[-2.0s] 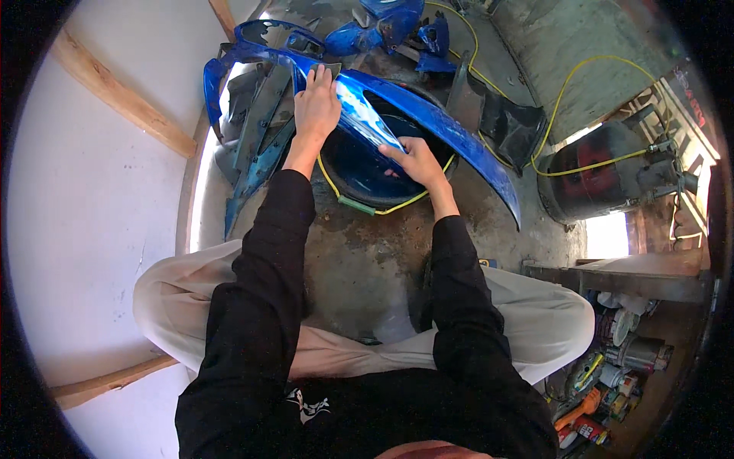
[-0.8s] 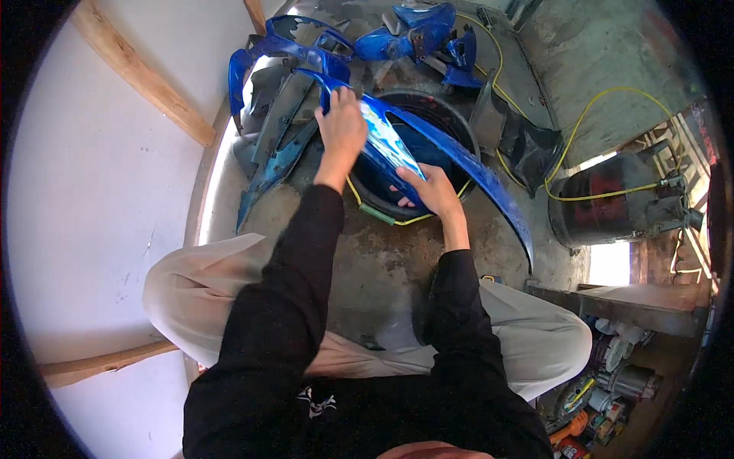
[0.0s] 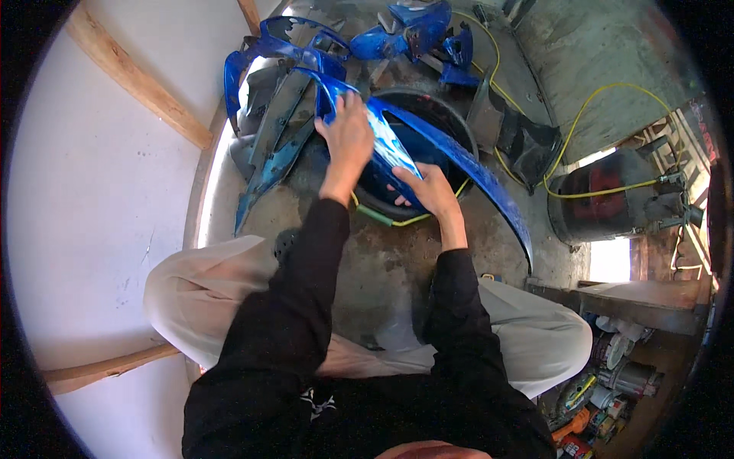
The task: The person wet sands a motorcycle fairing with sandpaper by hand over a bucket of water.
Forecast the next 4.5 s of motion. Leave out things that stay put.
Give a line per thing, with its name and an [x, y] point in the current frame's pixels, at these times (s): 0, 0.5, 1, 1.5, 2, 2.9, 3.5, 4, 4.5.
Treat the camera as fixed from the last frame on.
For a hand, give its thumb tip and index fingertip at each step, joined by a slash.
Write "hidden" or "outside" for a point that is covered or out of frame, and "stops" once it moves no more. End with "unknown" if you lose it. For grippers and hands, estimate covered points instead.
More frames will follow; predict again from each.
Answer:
dark gray sandpaper piece: [357, 95] [335, 83] [349, 91] [355, 108] [356, 89] [334, 73] [376, 105] [377, 107] [348, 94]
left hand: [365, 108]/[358, 94] [344, 96]/[338, 85] [353, 98]/[345, 89] [365, 112]/[352, 98] [361, 98]/[351, 86] [350, 83]/[336, 73] [373, 112]/[364, 96] [379, 118]/[370, 98] [364, 106]/[358, 86]

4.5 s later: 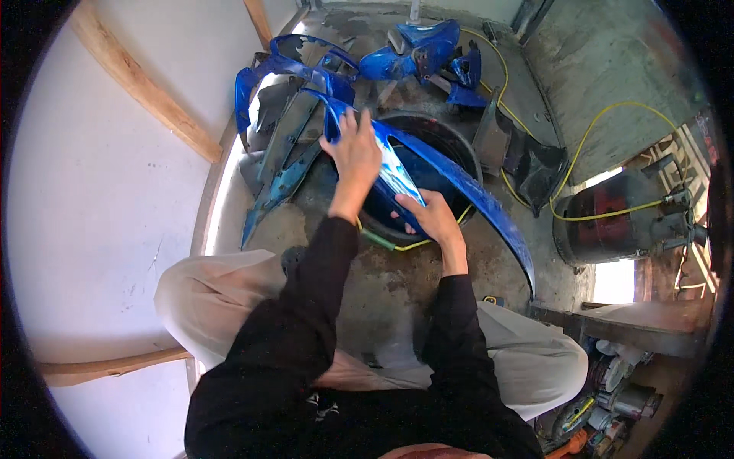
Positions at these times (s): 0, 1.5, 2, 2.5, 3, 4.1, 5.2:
dark gray sandpaper piece: [358, 117] [362, 131] [367, 122] [357, 106] [349, 99] [378, 126] [378, 120]
left hand: [373, 130]/[367, 110] [376, 136]/[370, 116] [377, 133]/[372, 114] [367, 120]/[361, 105] [358, 109]/[350, 99] [380, 132]/[369, 117] [375, 125]/[375, 114]

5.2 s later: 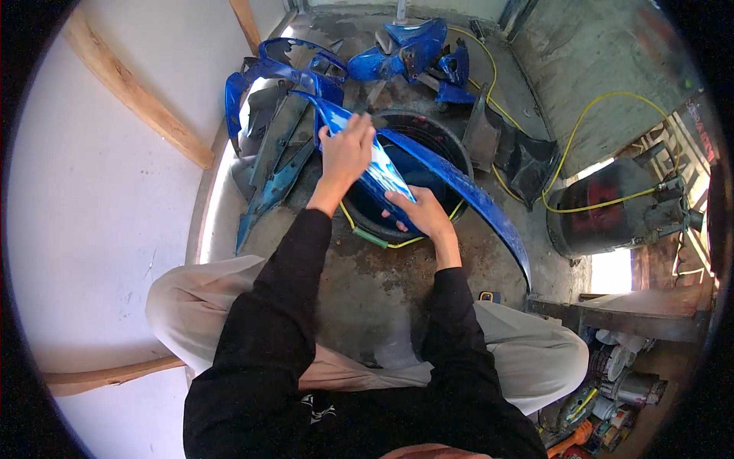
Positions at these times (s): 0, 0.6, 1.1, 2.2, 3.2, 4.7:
dark gray sandpaper piece: [365, 118] [366, 123] [336, 111] [366, 125] [377, 132] [359, 113]
left hand: [362, 122]/[362, 112] [356, 129]/[358, 119] [348, 123]/[349, 118] [353, 131]/[356, 123] [359, 130]/[363, 125] [341, 108]/[340, 102]

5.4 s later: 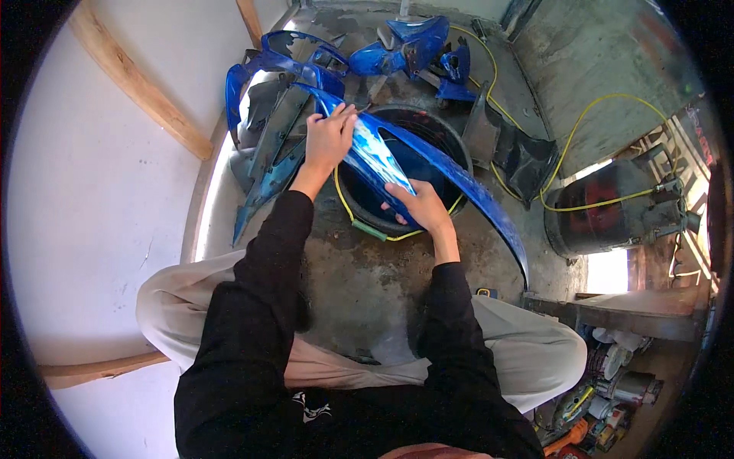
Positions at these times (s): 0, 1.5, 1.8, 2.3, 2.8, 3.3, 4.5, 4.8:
dark gray sandpaper piece: [349, 109] [375, 129] [377, 132] [345, 101] [365, 119] [377, 125] [385, 129] [372, 115]
left hand: [361, 123]/[362, 116] [361, 139]/[363, 125] [359, 138]/[365, 125] [349, 118]/[350, 107] [354, 132]/[358, 121] [362, 136]/[365, 126] [378, 139]/[378, 129] [357, 121]/[354, 112]

